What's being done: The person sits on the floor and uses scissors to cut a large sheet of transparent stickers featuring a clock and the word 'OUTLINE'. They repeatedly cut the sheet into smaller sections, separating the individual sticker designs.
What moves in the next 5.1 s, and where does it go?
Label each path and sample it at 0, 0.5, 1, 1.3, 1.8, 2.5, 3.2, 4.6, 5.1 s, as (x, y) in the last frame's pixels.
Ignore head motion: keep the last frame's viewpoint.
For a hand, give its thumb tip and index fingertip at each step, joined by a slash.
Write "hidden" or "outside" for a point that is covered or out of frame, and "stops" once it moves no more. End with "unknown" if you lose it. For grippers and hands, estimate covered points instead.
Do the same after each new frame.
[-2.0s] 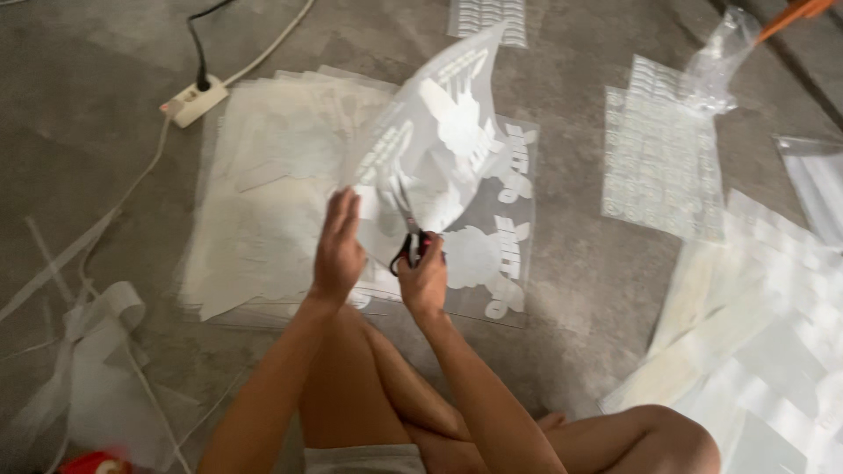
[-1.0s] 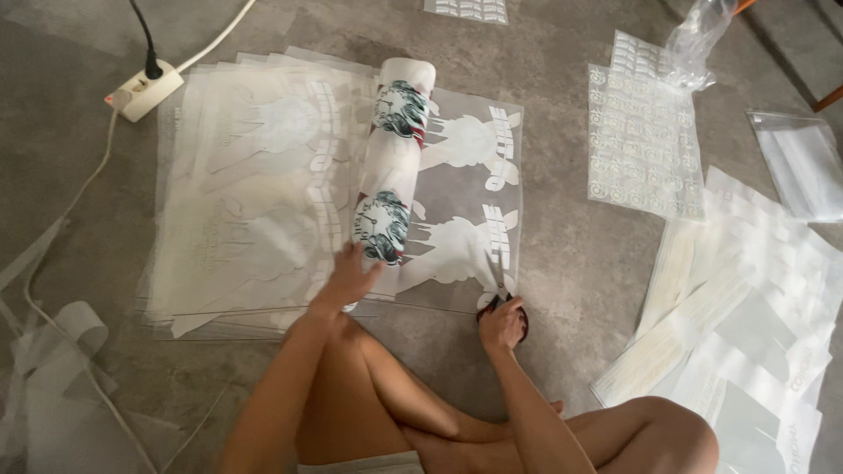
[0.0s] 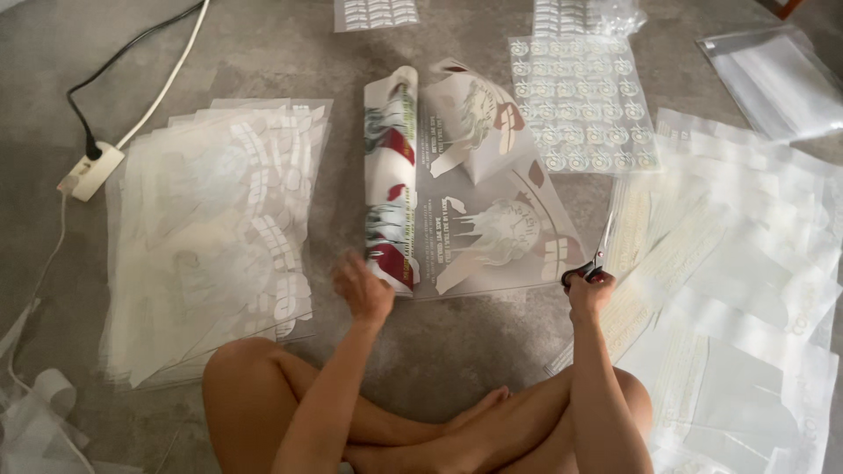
black and red scissors: (593, 266) (595, 271) (588, 274) (478, 335) (447, 362) (438, 348) (434, 345) (431, 292) (425, 266)
roll of clock-print sticker film: (391, 182) (352, 180) (311, 184) stops
left hand: (388, 282)/(363, 257) (367, 297)/(349, 267) (339, 295)/(323, 295) (417, 291)/(412, 298) (410, 293)/(413, 291) (430, 300)/(429, 308) (433, 304)/(436, 307) (427, 314)/(431, 321) (426, 325)/(422, 332)
right hand: (571, 279)/(596, 276) (572, 278)/(587, 283) (576, 269)/(571, 274) (482, 337)/(470, 340) (447, 364)/(444, 366) (440, 352)/(440, 362) (432, 351)/(435, 360) (429, 297)/(432, 304) (425, 272)/(426, 278)

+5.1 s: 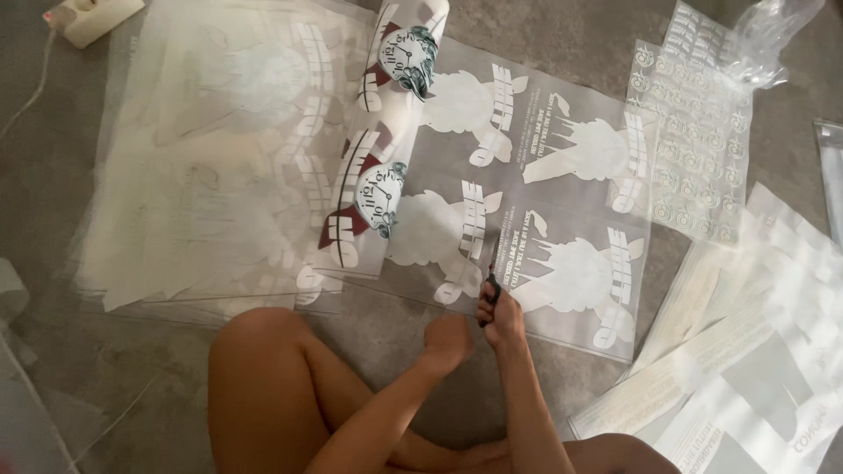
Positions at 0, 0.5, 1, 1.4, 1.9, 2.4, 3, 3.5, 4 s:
black and red scissors: (491, 278) (495, 282) (502, 248) (508, 223) (516, 189) (524, 151) (535, 102) (561, 180) (579, 312)
left hand: (466, 336)/(461, 344) (483, 302)/(459, 252) (488, 305)/(461, 251) (488, 305)/(463, 250) (488, 304)/(462, 251) (487, 301)/(463, 245) (487, 302)/(463, 244) (488, 294)/(466, 243) (517, 327)/(494, 298)
right hand: (489, 283)/(490, 292) (491, 294)/(495, 283) (496, 258)/(501, 247) (504, 231)/(507, 220) (512, 198)/(514, 189) (524, 167)/(520, 154) (535, 109)/(535, 103) (563, 197)/(544, 190) (559, 330)/(584, 334)

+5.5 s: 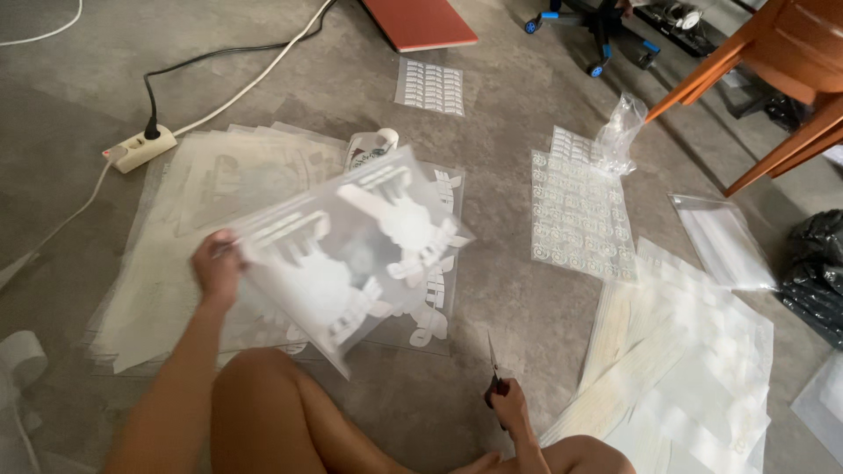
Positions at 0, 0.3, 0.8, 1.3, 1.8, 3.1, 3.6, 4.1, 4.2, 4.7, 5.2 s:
black and red scissors: (495, 377) (495, 382) (445, 351) (427, 344) (476, 364) (512, 352) (578, 357) (611, 386) (612, 387) (545, 372) (522, 363)
roll of clock-print sticker film: (366, 161) (366, 161) (366, 161) (366, 161) (388, 244) (354, 237) (396, 238) (441, 246) (428, 248) (422, 241) (403, 234)
cut transparent sticker sheet: (353, 250) (248, 261) (214, 254) (210, 262) (227, 255) stops
left hand: (237, 253)/(236, 236) (124, 315)/(121, 302) (111, 360)/(109, 357) (228, 338)/(194, 319) (331, 322)/(327, 301) (346, 340)/(326, 302) (381, 338)/(372, 295) (422, 322)/(388, 300) (389, 317)/(363, 303) (393, 317)/(380, 292) (399, 338)/(389, 312)
right hand: (487, 390)/(494, 389) (485, 395)/(496, 394) (433, 366)/(451, 361) (416, 360)/(442, 343) (465, 383)/(487, 366) (497, 352)/(510, 349) (569, 353)/(586, 344) (602, 378)/(620, 393) (600, 378)/(619, 392) (535, 364)/(559, 362) (507, 379)/(525, 366)

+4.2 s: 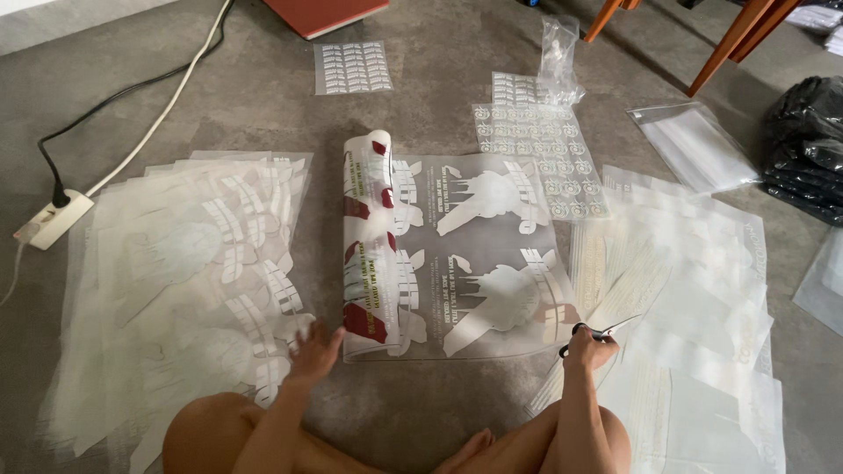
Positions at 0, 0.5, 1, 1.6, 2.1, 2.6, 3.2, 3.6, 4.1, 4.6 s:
black and red scissors: (597, 336) (521, 339) (499, 335) (518, 325) (510, 323) (475, 373) (449, 403) (438, 397) stops
roll of clock-print sticker film: (370, 245) (359, 240) (339, 238) (279, 234) stops
left hand: (344, 328)/(319, 318) (348, 327)/(327, 304) (362, 344)/(347, 321) (281, 341)/(262, 324) (392, 334)/(394, 350) (394, 315)/(408, 326) (426, 340)/(422, 343) (425, 344)/(413, 356) (422, 346)/(416, 349) (430, 348)/(423, 352)
right hand: (583, 329)/(605, 339) (508, 334)/(534, 326) (486, 355)/(503, 337) (507, 342)/(523, 331) (492, 326)/(510, 318) (461, 386)/(465, 370) (443, 404)/(439, 408) (437, 401)/(435, 407) (437, 397)/(440, 406) (437, 399)/(443, 408)

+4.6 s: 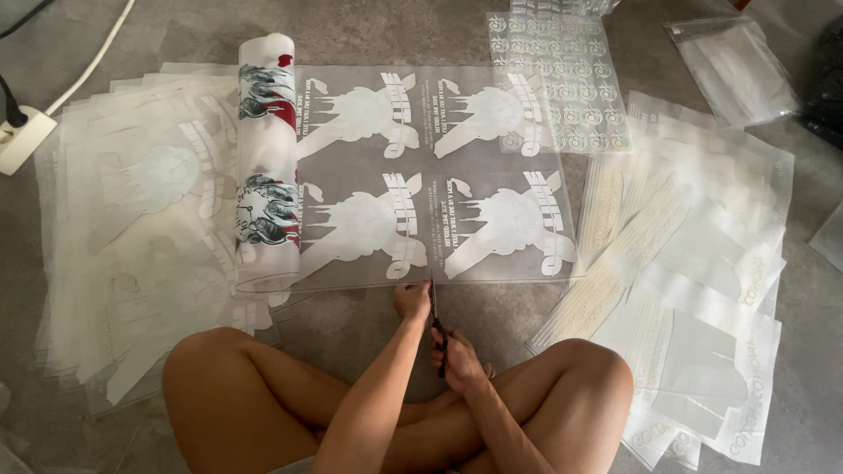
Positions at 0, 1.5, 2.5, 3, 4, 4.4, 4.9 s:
black and red scissors: (437, 325) (435, 301) (428, 252) (428, 230) (425, 217) (421, 194) (421, 174)
left hand: (428, 280)/(420, 284) (426, 286)/(424, 290) (426, 290)/(424, 295) (425, 290)/(422, 295) (428, 282)/(401, 255) stops
right hand: (435, 330)/(441, 339) (431, 307)/(436, 315) (424, 254)/(427, 265) (422, 233)/(426, 242) (427, 224)/(425, 220) (425, 202)/(420, 197) (424, 186)/(420, 179)

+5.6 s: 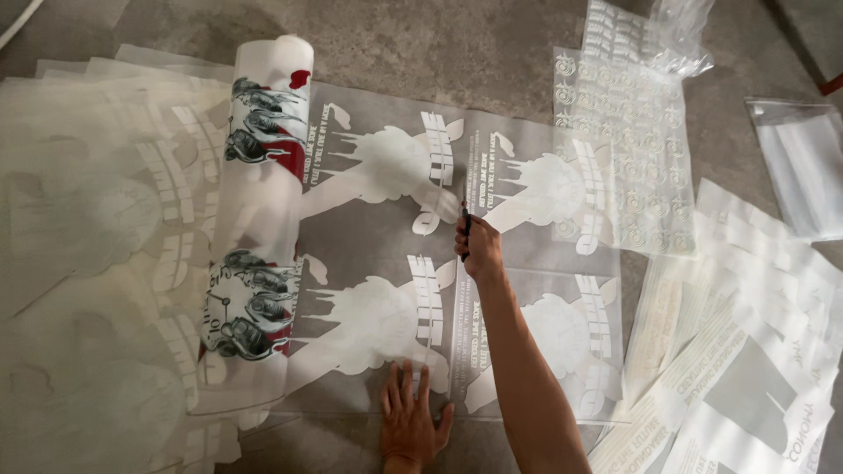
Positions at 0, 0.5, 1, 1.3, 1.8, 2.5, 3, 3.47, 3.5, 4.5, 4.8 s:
black and red scissors: (466, 216) (466, 182) (468, 147) (474, 135) (588, 285) (599, 391) (581, 385) (589, 385) (590, 387) (416, 399) (419, 410)
cut transparent sticker sheet: hidden hidden (544, 271) (544, 271) (544, 271) (544, 271) (542, 262) (568, 272) (566, 272) (230, 289) (84, 309)
left hand: (452, 405)/(424, 367) (452, 405)/(425, 368) (451, 403)/(423, 369) (451, 404)/(423, 369) (453, 402)/(426, 365) (509, 434)/(476, 394) (502, 407)/(473, 373) (526, 413)/(517, 365) (526, 410)/(514, 362) (0, 391)/outside outside
right hand: (465, 229)/(463, 223) (468, 192)/(462, 177) (468, 159)/(464, 143) (471, 143)/(470, 136) (599, 307)/(567, 284) (574, 396)/(592, 401) (565, 404)/(582, 396) (572, 405)/(583, 395) (572, 406)/(583, 397) (416, 426)/(419, 402) (409, 432)/(424, 406)

